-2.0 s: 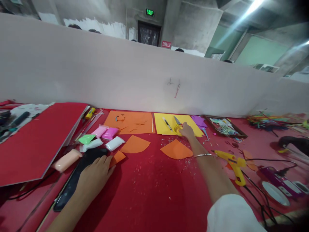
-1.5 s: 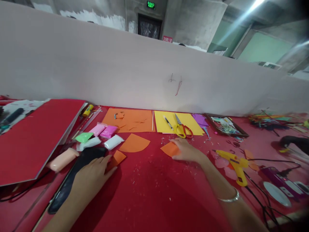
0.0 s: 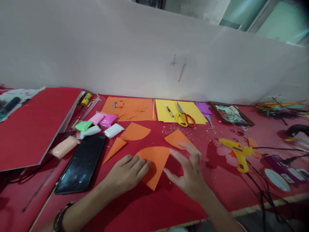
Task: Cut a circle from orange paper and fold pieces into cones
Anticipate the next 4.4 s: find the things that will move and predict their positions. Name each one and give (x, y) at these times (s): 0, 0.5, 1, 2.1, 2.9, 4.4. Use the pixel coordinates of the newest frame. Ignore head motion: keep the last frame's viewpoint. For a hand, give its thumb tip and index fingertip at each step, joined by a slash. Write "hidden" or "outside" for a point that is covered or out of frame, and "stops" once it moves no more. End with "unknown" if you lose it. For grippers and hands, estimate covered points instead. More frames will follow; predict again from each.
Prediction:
orange paper quarter circle: (154, 164) (150, 159) stops
left hand: (142, 165)/(147, 164) (147, 175)/(150, 174) (146, 177)/(152, 174) (147, 172)/(147, 173) (147, 170)/(144, 171) (140, 168)/(134, 174)
right hand: (169, 167)/(169, 151) (164, 176)/(159, 177) (167, 175)/(163, 175) (165, 172)/(163, 174) (172, 172)/(168, 168) (166, 180)/(157, 173)

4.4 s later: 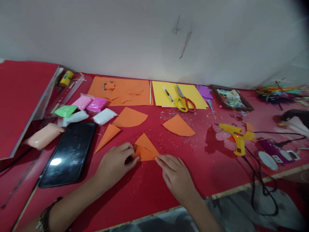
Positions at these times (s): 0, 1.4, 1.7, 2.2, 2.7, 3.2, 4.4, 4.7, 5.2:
orange paper quarter circle: (146, 149) (144, 150) (149, 156) (156, 154) (156, 162) (154, 156) (152, 157) (152, 157) (154, 155)
left hand: (137, 155)/(130, 161) (116, 172)/(132, 166) (119, 164)/(137, 161) (144, 160)/(150, 159) (146, 175)/(152, 163) (146, 166)/(143, 168) (137, 169)/(148, 160) (137, 169)/(150, 160) (135, 170)/(146, 161)
right hand: (165, 166)/(155, 159) (163, 171)/(154, 162) (158, 175)/(151, 165) (160, 168)/(152, 162) (164, 168)/(158, 165) (157, 164)/(157, 164) (157, 154)/(158, 156) (158, 154)/(159, 155) (145, 189)/(139, 173)

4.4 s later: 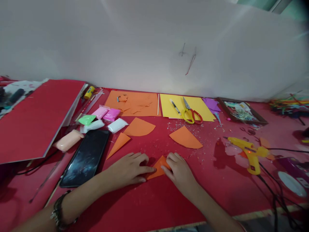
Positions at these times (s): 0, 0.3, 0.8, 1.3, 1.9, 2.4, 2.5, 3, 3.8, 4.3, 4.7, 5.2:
orange paper quarter circle: (159, 168) (159, 168) (161, 165) (161, 167) (161, 169) (158, 167) (159, 168) (161, 165) (159, 160) stops
yellow hot glue gun: (251, 151) (251, 151) (251, 151) (251, 151) (251, 151) (251, 151) (251, 151) (251, 151) (250, 146) (196, 162) (184, 162) (183, 164)
left hand: (144, 179)/(155, 171) (143, 179)/(156, 170) (142, 179)/(152, 171) (143, 178)/(157, 168) (141, 180)/(158, 167) (150, 189)/(160, 169) (152, 193)/(161, 171) (157, 187)/(165, 169) (151, 186)/(161, 165) unknown
right hand: (163, 165)/(165, 167) (164, 165)/(166, 167) (151, 200)/(145, 183) (175, 183)/(165, 172) (170, 174)/(162, 155) (168, 163)/(164, 165) (169, 163)/(163, 165) (215, 167)/(214, 170) (245, 155)/(251, 156) (192, 172)/(202, 160) (188, 168)/(190, 160) (190, 170)/(190, 161)

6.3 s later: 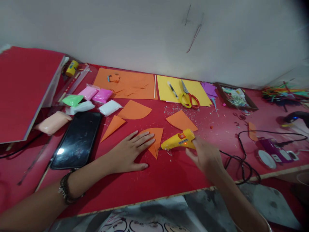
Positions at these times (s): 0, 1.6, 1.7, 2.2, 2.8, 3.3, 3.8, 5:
orange paper quarter circle: (156, 140) (155, 140) (156, 140) (157, 136) (160, 133) (159, 132) (157, 135) (154, 132)
yellow hot glue gun: (181, 140) (184, 124) (194, 124) (235, 130) stops
left hand: (148, 165)/(156, 141) (148, 157)/(152, 141) (147, 156)/(152, 141) (146, 156)/(153, 137) (147, 155)/(154, 138) (146, 155)/(153, 138) (146, 156)/(153, 138) (146, 152)/(149, 133)
right hand: (189, 146)/(187, 139) (186, 132)/(190, 127) (189, 132)/(197, 127) (230, 138)/(232, 137) (196, 146)/(188, 141) (179, 140)/(171, 141) (173, 143)/(168, 148) (159, 139)/(157, 137)

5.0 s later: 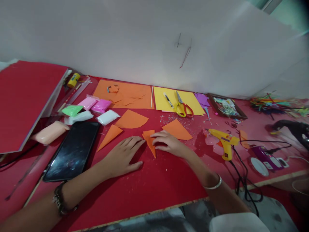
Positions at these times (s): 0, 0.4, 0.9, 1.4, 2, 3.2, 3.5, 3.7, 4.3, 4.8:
orange paper quarter circle: (150, 141) (149, 139) (149, 139) (149, 139) (149, 140) (152, 141) (155, 140) (156, 134) (154, 137) (152, 138)
left hand: (142, 161)/(145, 142) (142, 159)/(145, 141) (145, 160)/(148, 139) (143, 158)/(147, 138) (143, 158)/(147, 137) (141, 152)/(146, 137) (126, 130)/(136, 130) (137, 140)/(141, 137) (146, 144)/(147, 137) (140, 137)/(142, 149)
right hand: (155, 147)/(153, 146) (153, 143)/(149, 137) (153, 136)/(146, 130) (151, 144)/(148, 131) (150, 149)/(149, 132) (157, 139)/(153, 128) (161, 135)/(157, 129) (165, 129)/(166, 127) (162, 133)/(164, 131) (157, 138)/(157, 132)

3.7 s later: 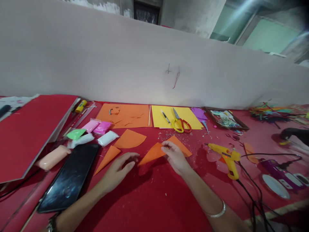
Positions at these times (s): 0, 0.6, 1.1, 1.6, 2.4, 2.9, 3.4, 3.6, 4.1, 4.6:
orange paper quarter circle: (154, 153) (151, 156) (148, 158) (148, 159) (150, 160) (151, 161) (150, 161) (149, 161) (147, 165) (146, 168)
left hand: (134, 161)/(139, 157) (143, 165)/(144, 156) (137, 157)/(139, 171) (136, 157)/(136, 166) (133, 154)/(133, 156) (133, 157)/(134, 158) (132, 157)/(134, 157) stops
right hand: (162, 147)/(163, 145) (159, 152)/(161, 150) (153, 158)/(153, 151) (152, 159)/(151, 159) (153, 160)/(152, 159) (153, 161)/(152, 159) (153, 160)/(151, 159) (152, 162)/(151, 161) (151, 167)/(149, 168) (150, 169)/(150, 173)

